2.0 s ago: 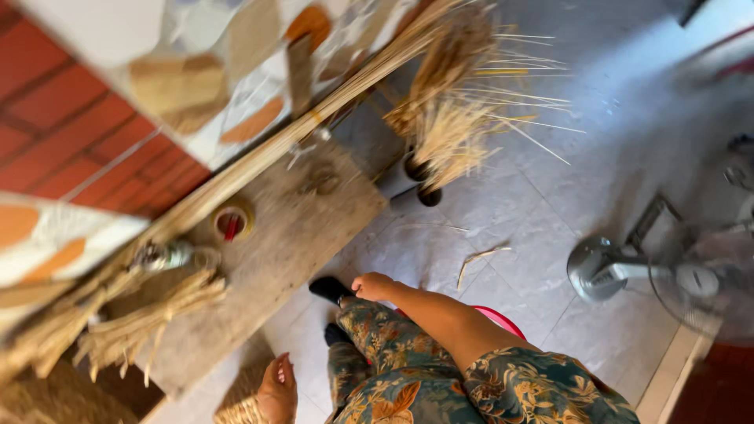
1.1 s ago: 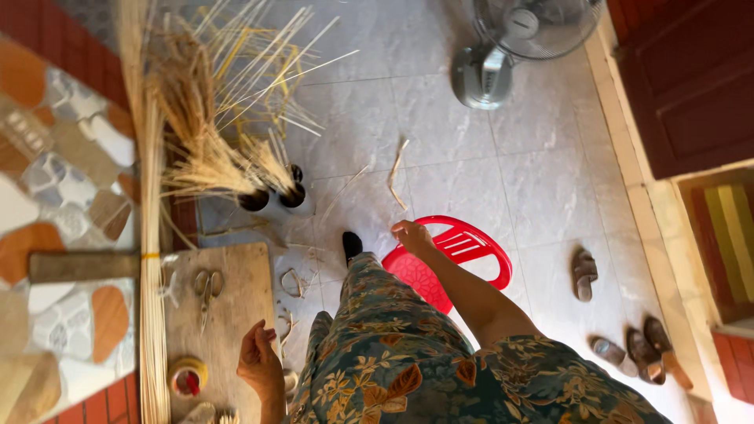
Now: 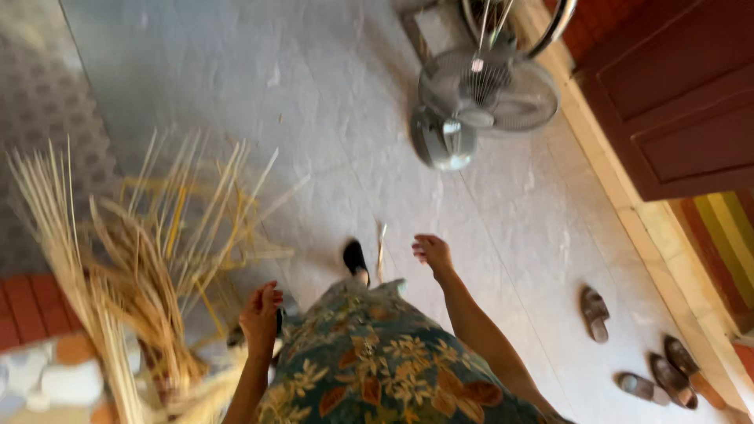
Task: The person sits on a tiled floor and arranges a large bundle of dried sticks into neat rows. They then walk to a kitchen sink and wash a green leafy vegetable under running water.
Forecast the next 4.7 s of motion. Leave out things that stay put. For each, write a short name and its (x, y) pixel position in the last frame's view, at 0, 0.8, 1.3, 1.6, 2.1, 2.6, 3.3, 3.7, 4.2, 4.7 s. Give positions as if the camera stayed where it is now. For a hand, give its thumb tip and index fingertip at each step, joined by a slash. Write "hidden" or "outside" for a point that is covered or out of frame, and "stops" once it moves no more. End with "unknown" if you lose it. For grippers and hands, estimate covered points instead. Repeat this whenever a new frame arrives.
left hand: (268, 285)/(274, 280) (327, 71)/(327, 68) outside outside outside outside outside outside outside outside
right hand: (415, 234)/(412, 228) (438, 67)/(434, 65) outside outside outside outside outside outside outside outside

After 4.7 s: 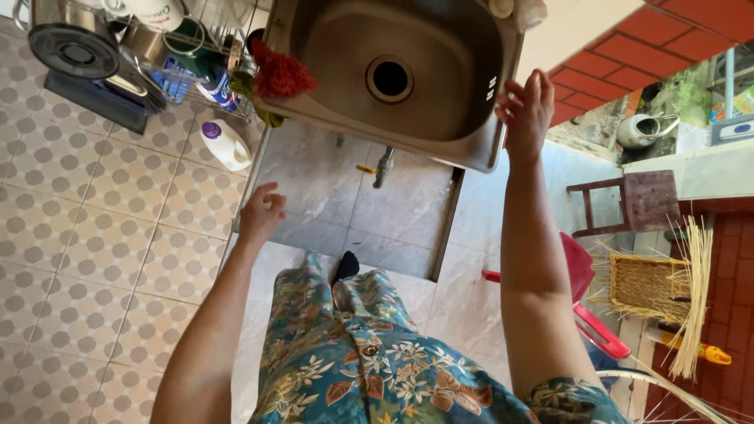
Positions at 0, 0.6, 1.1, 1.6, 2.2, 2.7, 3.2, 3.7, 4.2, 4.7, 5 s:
green cloth: (254, 99) (209, 105) (148, 113) (397, 59) (401, 44) (409, 59) (385, 31) (396, 61) (406, 73) (392, 60) (391, 64)
left hand: (284, 200)/(277, 187) (278, 100)/(267, 90) (113, 105)/(127, 90) (377, 17)/(374, 17) outside (401, 6)/(410, 4) (369, 14)/(399, 34) (383, 47)/(407, 56) (391, 49)/(415, 62) (384, 21)/(424, 45) (384, 33)/(411, 54)
right hand: (537, 79)/(533, 72) (542, 19)/(518, 19) (535, 17)/(524, 19) (425, 54)/(413, 50) (415, 45)/(420, 50) (460, 27)/(438, 24) (364, 42)/(374, 27) (417, 39)/(423, 18) (406, 36)/(414, 22) (391, 55)/(409, 30) (378, 63)/(387, 56)

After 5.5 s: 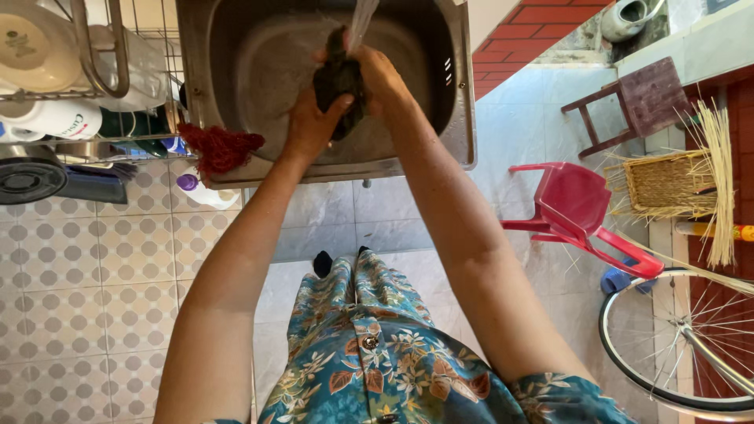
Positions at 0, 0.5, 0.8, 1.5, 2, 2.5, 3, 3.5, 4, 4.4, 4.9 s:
green cloth: (339, 85) (326, 59) (338, 61) (322, 70) (326, 57) (338, 122) (341, 91) (330, 102) (339, 100) (372, 101) (347, 84)
left hand: (344, 93)/(333, 79) (296, 10)/(302, 24) (331, 1)/outside (309, 35)/(295, 23) (257, 24)/(289, 43) (312, 66)/(341, 79) (323, 78)/(355, 78) (312, 89)/(346, 93) (321, 83)/(353, 86) (355, 96)/(387, 97) (389, 106)/(376, 104)
right hand: (352, 39)/(329, 53) (381, 10)/(376, 11) (354, 62)/(360, 57) (345, 62)/(343, 21) (364, 43)/(366, 13) (364, 155)/(340, 127) (419, 10)/outside outside outside (364, 46)/(345, 36) (341, 63)/(332, 65)

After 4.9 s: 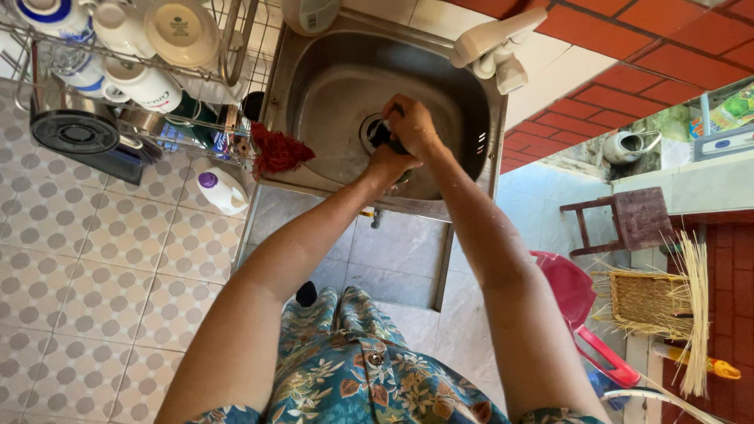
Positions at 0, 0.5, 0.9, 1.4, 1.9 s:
green cloth: (395, 135) (435, 171) (433, 155) (407, 153) (403, 158)
left hand: (425, 161)/(413, 157) (441, 172)/(452, 185) (451, 193)/(440, 177) (430, 171)/(420, 160) (425, 178)/(414, 172)
right hand: (395, 118)/(387, 117) (456, 111)/(428, 94) (424, 97)/(404, 110) (404, 108)/(395, 108) (408, 121)/(403, 124)

